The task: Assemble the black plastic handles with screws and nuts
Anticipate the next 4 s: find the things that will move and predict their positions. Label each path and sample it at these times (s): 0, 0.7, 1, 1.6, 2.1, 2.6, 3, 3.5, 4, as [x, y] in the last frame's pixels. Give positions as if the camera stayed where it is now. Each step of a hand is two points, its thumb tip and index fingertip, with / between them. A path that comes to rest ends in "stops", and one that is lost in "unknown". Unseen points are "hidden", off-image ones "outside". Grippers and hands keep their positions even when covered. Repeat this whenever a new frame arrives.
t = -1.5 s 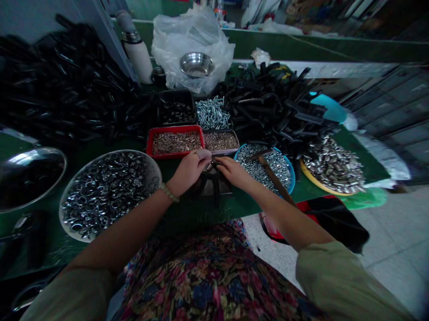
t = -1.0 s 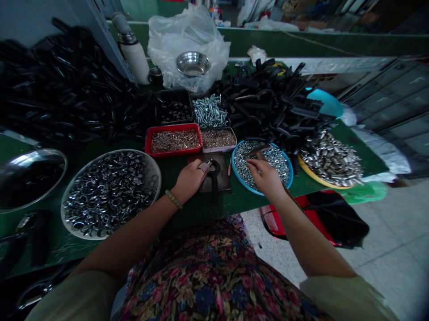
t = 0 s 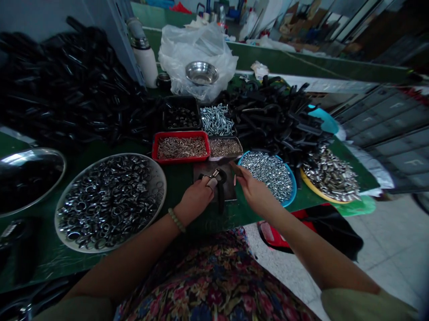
wooden-handled hammer: [249, 185] [242, 198] [261, 196] [256, 197] [258, 203] [254, 202] [245, 197] [263, 196] [280, 195]
left hand: [212, 191]/[213, 187] [213, 150]/[211, 148] [223, 143]/[222, 146] [224, 141]/[222, 143] [220, 181]/[218, 180] [216, 191]/[218, 185] [205, 204]/[209, 193] [61, 166]/[68, 166] [73, 164]/[73, 171]
right hand: [239, 178]/[234, 167] [235, 194]/[228, 182] [254, 186]/[248, 177] [252, 189]/[246, 183] [254, 192]/[249, 183] [249, 197]/[243, 187] [239, 193]/[233, 179] unknown

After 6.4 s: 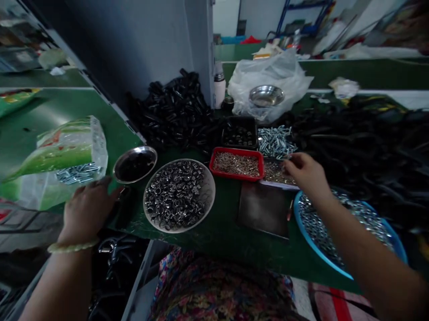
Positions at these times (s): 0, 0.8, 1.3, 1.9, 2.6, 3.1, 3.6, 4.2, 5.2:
silver screw: [284, 166] [293, 221] [282, 207] [270, 219] [256, 217] [267, 223] [378, 261] [312, 240] [278, 219]
small black cylindrical fitting: hidden hidden [272, 185] [260, 225] [255, 229] [308, 250] [381, 279] [319, 256] [288, 231]
right hand: [283, 161]/[285, 160] [293, 223]/[290, 222] [284, 213]/[285, 208] [269, 230]/[268, 216] [259, 229]/[256, 222] [277, 251]/[264, 235] [383, 284]/[381, 272] [324, 263]/[316, 251] [291, 233]/[286, 224]

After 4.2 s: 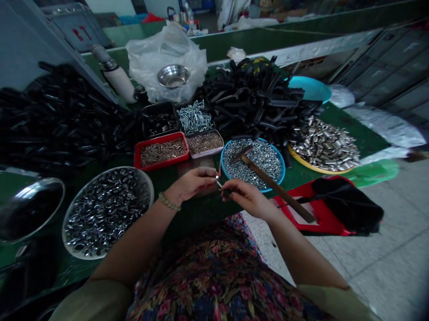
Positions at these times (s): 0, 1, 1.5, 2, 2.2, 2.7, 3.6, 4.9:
silver screw: [219, 184] [197, 181] [203, 177] [199, 183] [193, 188] [195, 193] [196, 193] hidden
small black cylindrical fitting: [225, 192] [204, 186] [210, 182] [205, 190] [199, 195] hidden hidden hidden
glossy black plastic handle: hidden hidden hidden hidden [134, 161] [171, 185] [166, 190] [187, 199]
left hand: [217, 182]/[218, 175] [139, 153]/[148, 144] [105, 149]/[97, 143] unknown
right hand: [229, 194]/[223, 190] [204, 187]/[205, 182] [209, 184]/[209, 179] [206, 190]/[205, 186] [203, 198]/[194, 192] [210, 205]/[193, 201] [207, 205]/[193, 201] [199, 206]/[201, 195]

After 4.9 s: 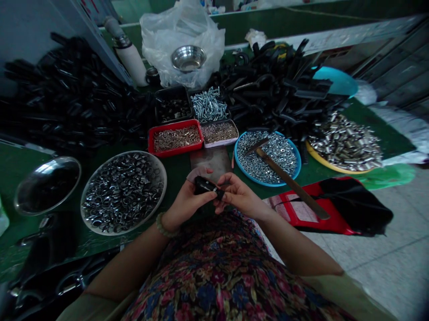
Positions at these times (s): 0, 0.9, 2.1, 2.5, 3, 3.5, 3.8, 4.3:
wooden-handled hammer: [280, 172] [280, 172] [280, 172] [280, 172] [280, 172] [272, 168] [242, 171] [262, 167]
glossy black plastic handle: [206, 186] [205, 167] stops
small copper pin: hidden hidden hidden [184, 126] [211, 160] hidden hidden hidden
left hand: [216, 192]/[210, 172] [209, 178]/[214, 165] [210, 177]/[208, 160] [210, 177]/[207, 159] [210, 176]/[205, 158] [210, 177]/[205, 157] [209, 176]/[204, 156] [210, 175]/[213, 162]
right hand: [221, 194]/[220, 184] [188, 130]/[189, 132] [181, 142]/[182, 139] [185, 130]/[185, 128] [212, 158]/[213, 160] [255, 157]/[260, 149] [238, 163]/[232, 155] [248, 156]/[249, 146]

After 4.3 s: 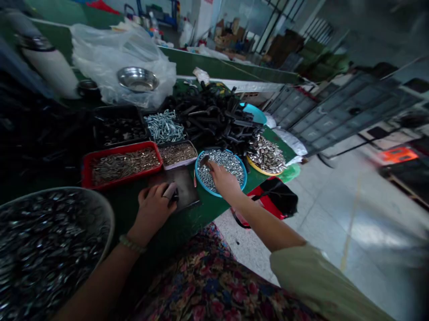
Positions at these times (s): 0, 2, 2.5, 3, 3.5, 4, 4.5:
wooden-handled hammer: [222, 183] [234, 179] stops
glossy black plastic handle: [170, 193] [159, 185] [162, 186] [160, 193] [157, 195] [169, 190] [162, 197]
silver metal sleeve: hidden hidden [227, 158] [176, 185] [169, 187] [161, 178] [152, 180]
left hand: [174, 199]/[177, 184] [172, 182]/[160, 173] [173, 187]/[161, 173] [170, 195]/[154, 172] [169, 196]/[151, 172] [170, 181]/[171, 177] [165, 179]/[164, 181]

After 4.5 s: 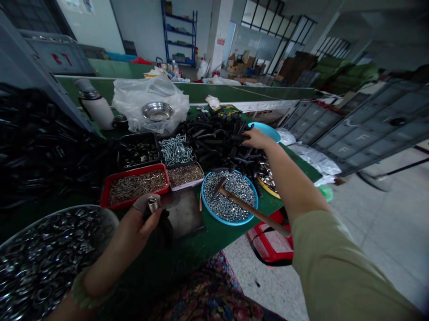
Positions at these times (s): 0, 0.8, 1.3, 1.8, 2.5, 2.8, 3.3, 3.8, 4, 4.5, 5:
glossy black plastic handle: [162, 223] [170, 230] [162, 238] [160, 236] [168, 236] [169, 232] [167, 225] [167, 229] [167, 229] [167, 229] [170, 229]
silver metal sleeve: [153, 204] [164, 211] [161, 215] [166, 218] [174, 221] [177, 220] [180, 220] [184, 220] stops
black plastic lever: hidden [221, 193] [193, 229] [195, 235] [193, 250] [185, 243] [168, 211] [168, 211] [168, 211] [168, 211] [177, 211]
small copper pin: hidden hidden hidden hidden hidden hidden hidden hidden [152, 176] [190, 211] [187, 215]
small copper pin: hidden hidden hidden hidden hidden hidden hidden hidden hidden [160, 200] [172, 216]
left hand: [161, 206]/[161, 207] [166, 216]/[168, 219] [163, 222]/[164, 220] [168, 228]/[170, 221] [173, 232]/[173, 231] [174, 228]/[173, 221] [172, 227]/[181, 216] [144, 178]/[147, 176] [140, 176]/[142, 172] [157, 201]/[160, 198] [172, 216]/[174, 213]

